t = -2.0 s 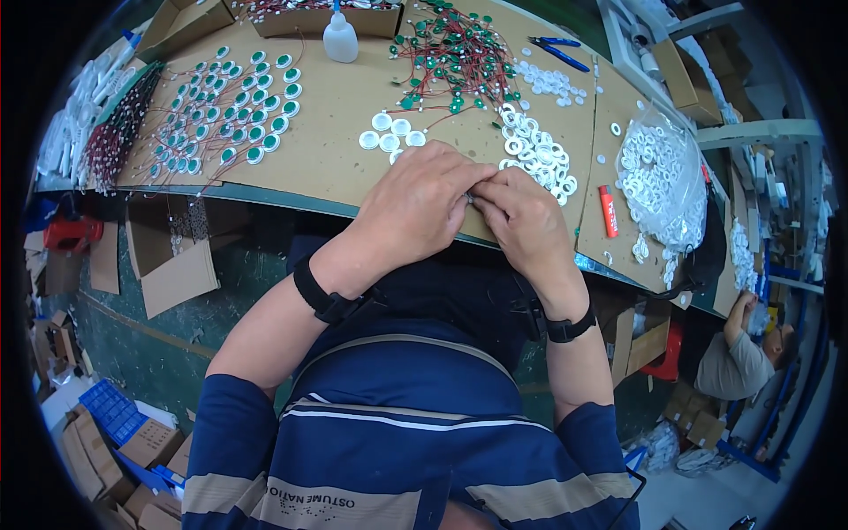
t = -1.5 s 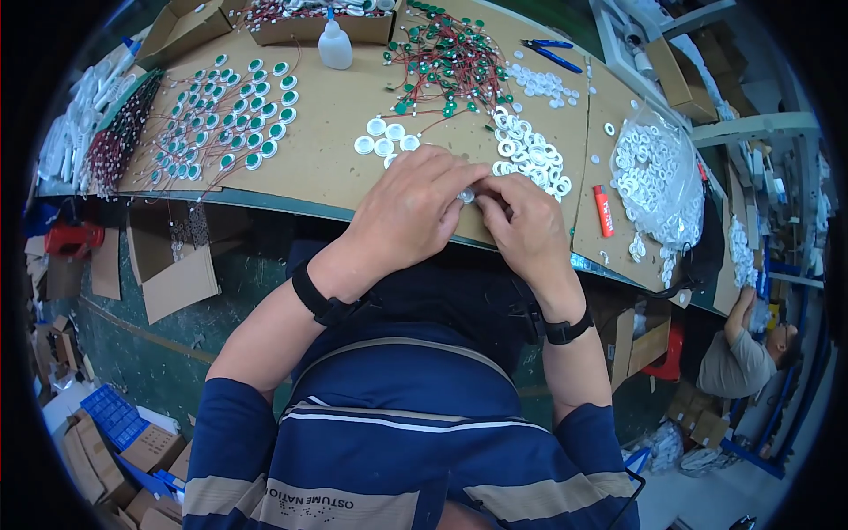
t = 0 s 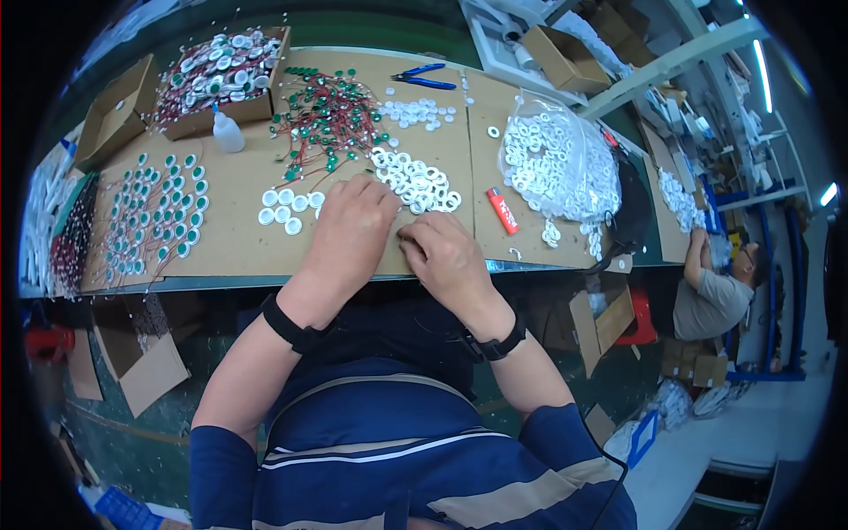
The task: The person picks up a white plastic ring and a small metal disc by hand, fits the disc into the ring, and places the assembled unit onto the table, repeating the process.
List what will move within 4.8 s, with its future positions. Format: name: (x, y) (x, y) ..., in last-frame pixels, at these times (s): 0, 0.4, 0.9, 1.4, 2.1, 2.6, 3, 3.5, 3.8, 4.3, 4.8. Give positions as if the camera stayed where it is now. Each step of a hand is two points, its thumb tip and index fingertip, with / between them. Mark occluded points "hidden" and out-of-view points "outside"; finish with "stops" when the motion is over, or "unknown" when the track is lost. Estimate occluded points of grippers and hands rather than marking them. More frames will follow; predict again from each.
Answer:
white plastic ring: hidden (397, 207) (405, 215) (403, 222) (367, 241) (368, 239) (372, 236) (375, 241) stops
left hand: (388, 219)/(395, 204) (388, 208)/(392, 200) (391, 218)/(399, 208) (390, 226)/(398, 216) (361, 251)/(365, 243) (361, 248)/(363, 241) (364, 248)/(366, 240) (368, 251)/(373, 237) (370, 256)/(376, 241) (373, 246)/(383, 229) (371, 249)/(388, 224)

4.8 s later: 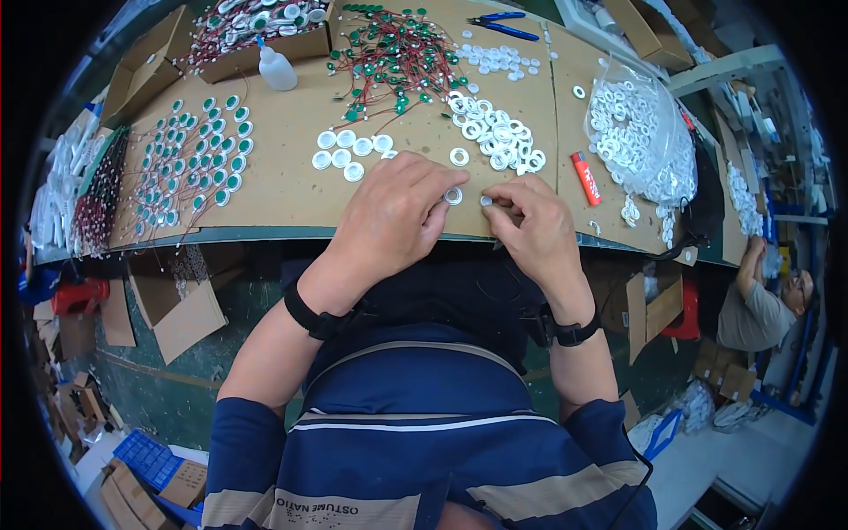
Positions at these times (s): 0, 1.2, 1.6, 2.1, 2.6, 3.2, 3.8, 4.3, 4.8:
white plastic ring: (453, 196) (447, 199) hidden hidden hidden (366, 166) stops
white plastic ring: (458, 156) (458, 156) (458, 156) (458, 156) (458, 156) (467, 154) (460, 157) (462, 161) (471, 171)
left hand: (439, 203)/(461, 178) (434, 204)/(460, 172) (433, 212)/(458, 182) (438, 229)/(458, 197) (384, 190)/(396, 177) (455, 188)/(468, 163) (446, 195)/(464, 162) (447, 195)/(465, 159) (493, 188)/(519, 154)
right hand: (490, 207)/(489, 190) (453, 207)/(455, 196) (453, 209)/(451, 199) (454, 220)/(446, 211) (514, 175)/(513, 161) (495, 172)/(500, 159) (577, 152)/(582, 138) (627, 155)/(627, 142) (665, 166)/(665, 154)

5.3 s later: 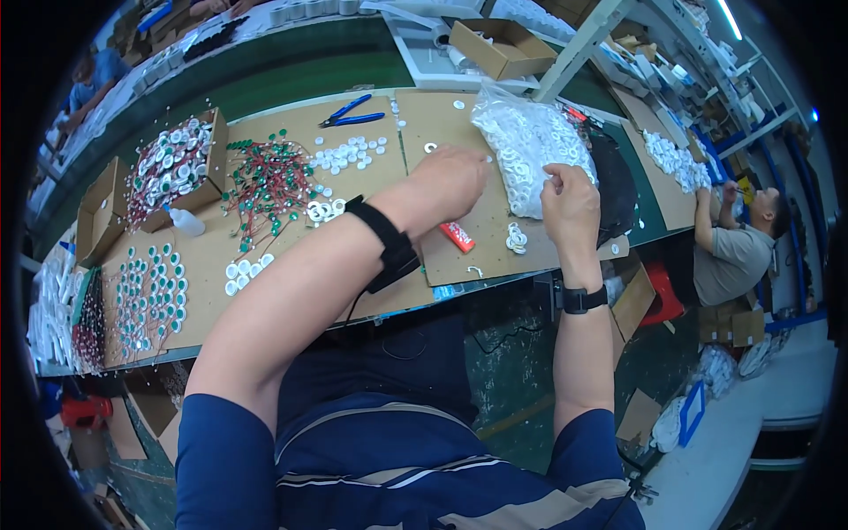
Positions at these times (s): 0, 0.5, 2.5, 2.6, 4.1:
left hand: (475, 183)/(479, 174) (478, 174)/(482, 170) (449, 262)/(478, 252) (466, 295)/(498, 285) (344, 351)/(369, 343)
right hand: (553, 179)/(550, 166) (556, 181)/(552, 168) (524, 216)/(528, 203) (522, 219)/(525, 206) (524, 238)/(529, 229)

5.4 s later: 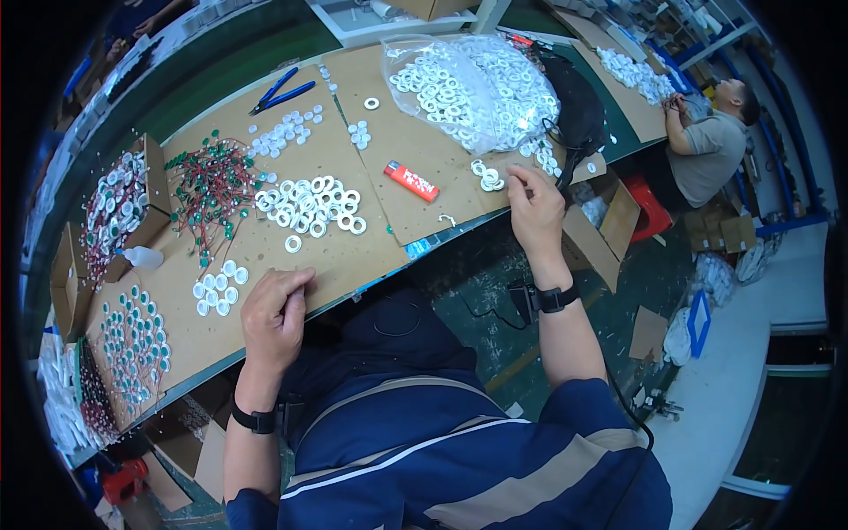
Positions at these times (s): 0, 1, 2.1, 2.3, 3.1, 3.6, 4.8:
small bunch of white rings: (488, 176) (480, 174) (491, 179) (509, 174) (510, 176) hidden (590, 131)
right hand: (511, 177)/(510, 168) (465, 178)/(475, 161) (478, 172)/(483, 167) (488, 166)/(493, 163) (493, 166)/(498, 163) (472, 186)/(476, 181) (624, 126)/(614, 118)

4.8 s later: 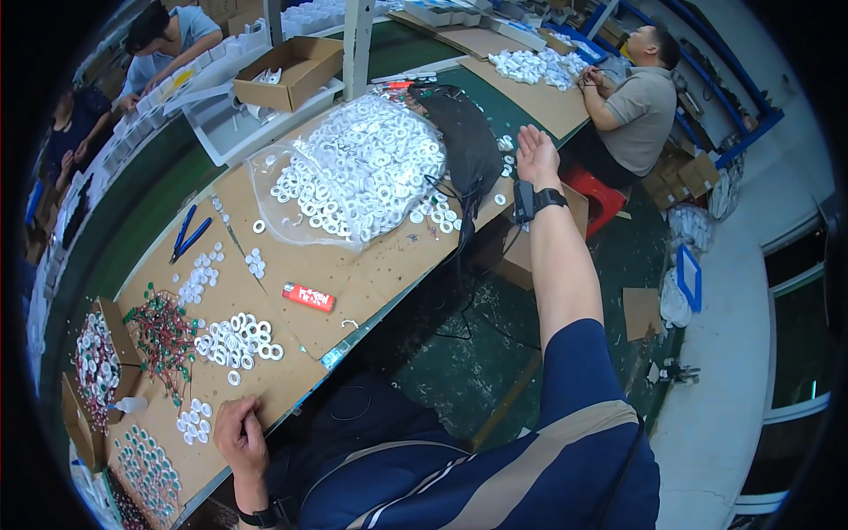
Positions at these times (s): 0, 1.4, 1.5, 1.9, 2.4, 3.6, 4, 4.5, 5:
white plastic ring: (233, 378) (233, 378) (233, 378) (239, 386) hidden hidden hidden (240, 399) (241, 399)
small round disc: hidden (197, 329) (197, 329) (197, 329) (197, 329) (214, 306) (210, 324) (241, 395) hidden
left hand: (246, 412)/(252, 400) (258, 408)/(252, 400) (263, 406)/(256, 397) (255, 417)/(247, 410) (261, 400)/(250, 389) (262, 402)/(253, 392) (256, 402)/(243, 388) (247, 400)/(225, 373) (249, 399)/(226, 371)
right hand: (539, 130)/(528, 125) (260, 371)/(249, 362) (256, 373)/(244, 367) (256, 378)/(245, 375) (259, 356)/(245, 352) (221, 295)/(218, 288) (224, 318)/(217, 307) (256, 384)/(245, 377) (257, 384)/(248, 379)

